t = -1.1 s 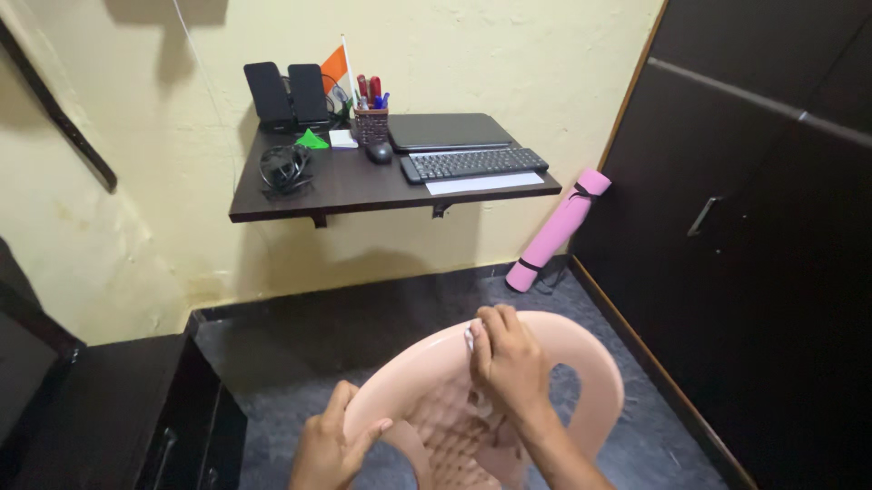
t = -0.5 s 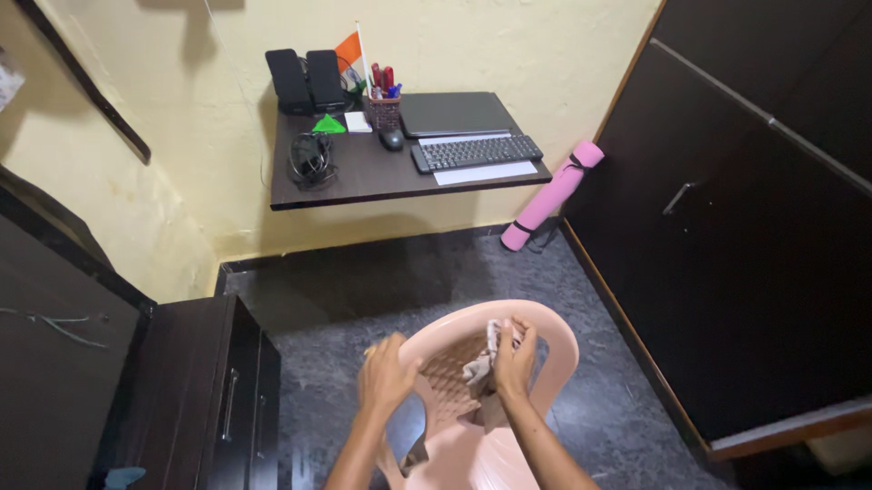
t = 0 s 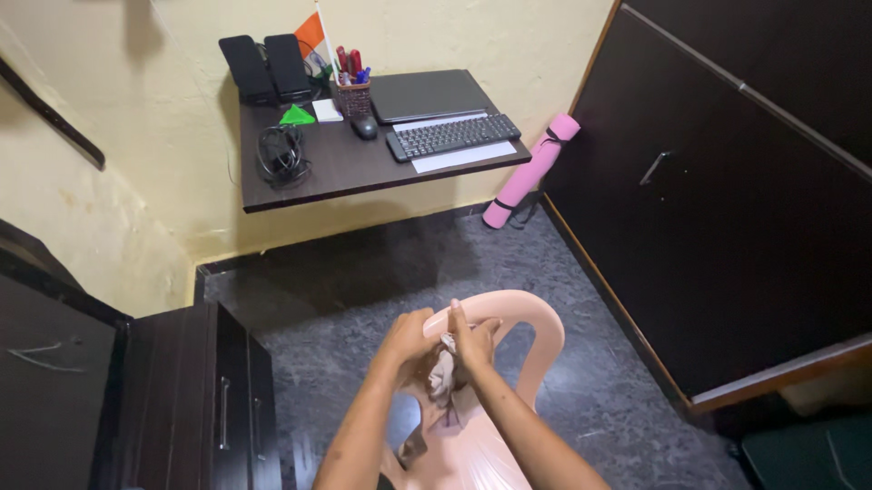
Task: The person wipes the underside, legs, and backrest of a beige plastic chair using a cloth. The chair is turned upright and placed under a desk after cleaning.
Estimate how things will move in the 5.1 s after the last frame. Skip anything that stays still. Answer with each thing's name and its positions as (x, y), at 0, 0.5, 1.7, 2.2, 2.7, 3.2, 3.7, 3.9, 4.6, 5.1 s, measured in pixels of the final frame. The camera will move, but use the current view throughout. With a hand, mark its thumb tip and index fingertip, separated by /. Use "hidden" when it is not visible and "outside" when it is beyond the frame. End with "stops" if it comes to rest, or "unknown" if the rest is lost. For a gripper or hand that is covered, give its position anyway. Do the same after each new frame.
beige plastic chair: (474, 402) (460, 411) (446, 337) (446, 333) (447, 309) (459, 289) (457, 265) (448, 258) (436, 243) (438, 244)
pale pink cloth: (441, 378) (420, 393) (521, 385) (493, 394) (491, 369) (518, 323) (519, 295) (512, 281) (484, 251) (485, 246)
left hand: (440, 328)/(436, 322) (402, 355)/(399, 346) (414, 329)/(399, 320) (410, 326)/(391, 311) (434, 312)/(416, 302) (467, 291)/(446, 290) (476, 261)/(459, 270) (470, 252)/(453, 264) (456, 227)/(444, 240) (453, 228)/(448, 236)
right hand: (454, 306)/(502, 322) (394, 333)/(426, 321) (485, 447)/(507, 436) (489, 369)/(474, 385) (512, 324)/(497, 328) (536, 279)/(523, 291) (536, 242)/(526, 258) (529, 229)/(520, 250) (488, 214)/(485, 231) (486, 211)/(481, 226)

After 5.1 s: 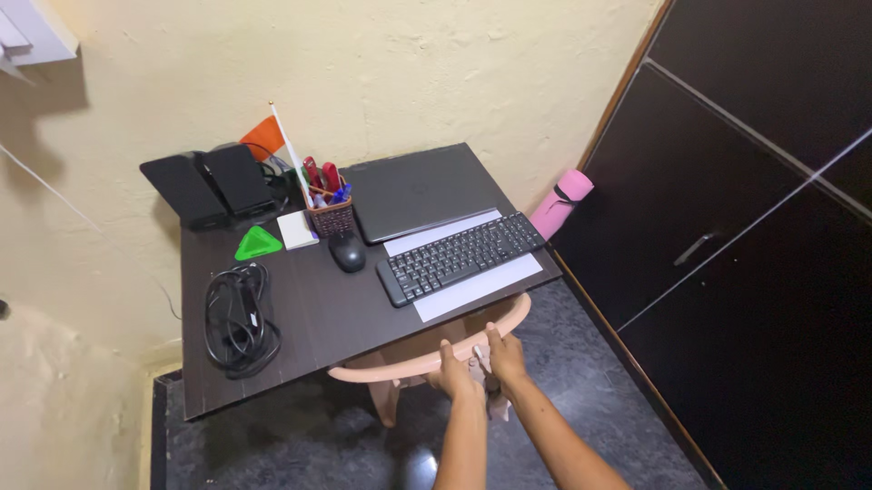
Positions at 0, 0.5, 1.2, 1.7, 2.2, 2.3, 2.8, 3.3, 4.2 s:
beige plastic chair: (425, 359) (431, 360) (426, 341) (426, 341) (426, 341) (426, 341) (426, 341) (426, 341) hidden
pale pink cloth: (486, 374) (484, 398) (467, 380) (438, 451) outside outside outside outside outside
left hand: (445, 342)/(440, 346) (444, 356)/(421, 357) (485, 416)/(456, 365) (416, 469)/(406, 434) outside outside outside outside outside
right hand: (490, 325)/(483, 341) (497, 341)/(484, 348) (483, 369)/(481, 337) (498, 405)/(491, 367) outside outside outside outside outside

